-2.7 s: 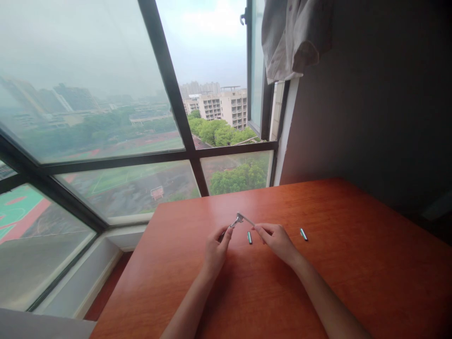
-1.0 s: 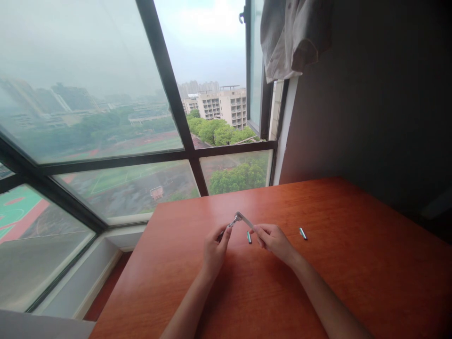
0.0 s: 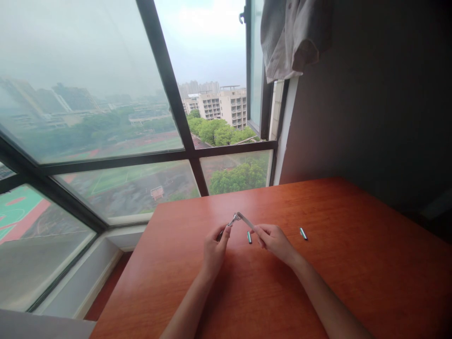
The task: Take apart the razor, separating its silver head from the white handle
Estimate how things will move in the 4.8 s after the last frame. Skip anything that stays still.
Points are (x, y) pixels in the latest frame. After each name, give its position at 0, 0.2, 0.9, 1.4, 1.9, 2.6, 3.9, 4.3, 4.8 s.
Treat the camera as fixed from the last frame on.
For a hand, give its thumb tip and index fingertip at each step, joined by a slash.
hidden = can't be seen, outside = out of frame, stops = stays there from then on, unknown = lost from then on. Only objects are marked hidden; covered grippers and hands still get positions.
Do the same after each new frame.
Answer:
right hand: (254, 226)/(250, 236) (254, 226)/(250, 237) (254, 227)/(254, 241) (255, 227)/(255, 242) (256, 226)/(250, 232) (255, 227)/(250, 228) (257, 226)/(253, 226) stops

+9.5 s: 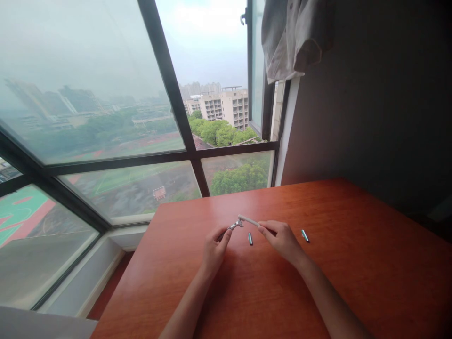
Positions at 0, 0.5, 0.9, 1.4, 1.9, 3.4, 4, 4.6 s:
silver razor: (232, 227) (230, 225) (229, 224) (229, 225) (229, 224) (227, 221) (225, 222) (234, 226)
white-handled brush: (254, 222) (252, 225) (251, 224) (252, 225) (252, 225) (244, 225) (247, 225) (252, 223)
right hand: (260, 227)/(255, 228) (259, 230)/(254, 230) (260, 230)/(255, 230) (259, 230)/(254, 231) (258, 230)/(254, 231) (249, 232)/(242, 234) (253, 229)/(245, 234) (258, 226)/(251, 231)

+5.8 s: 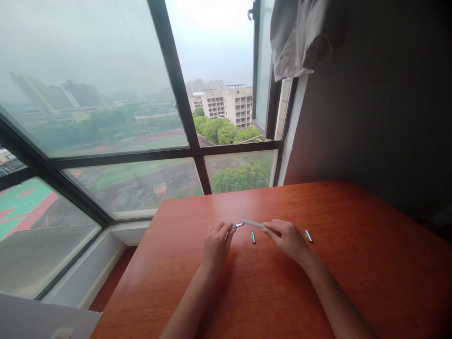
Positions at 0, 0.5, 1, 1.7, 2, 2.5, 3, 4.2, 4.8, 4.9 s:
right hand: (265, 229)/(262, 230) (265, 228)/(261, 229) (266, 227)/(262, 227) (265, 228)/(261, 227) (265, 228)/(261, 228) (266, 227)/(262, 227) (267, 225)/(263, 231) (260, 226)/(250, 230) stops

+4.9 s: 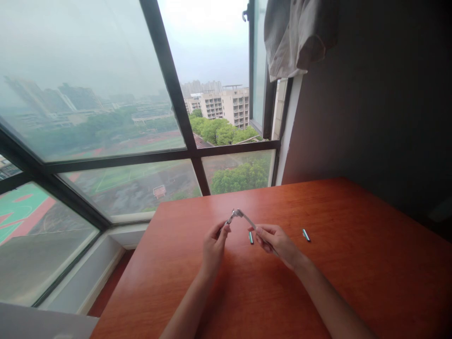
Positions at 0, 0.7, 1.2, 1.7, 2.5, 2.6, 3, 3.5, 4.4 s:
silver razor: (229, 221) (234, 227) (237, 232) stops
left hand: (229, 226)/(231, 225) (235, 227)/(239, 227) (239, 231)/(241, 230) stops

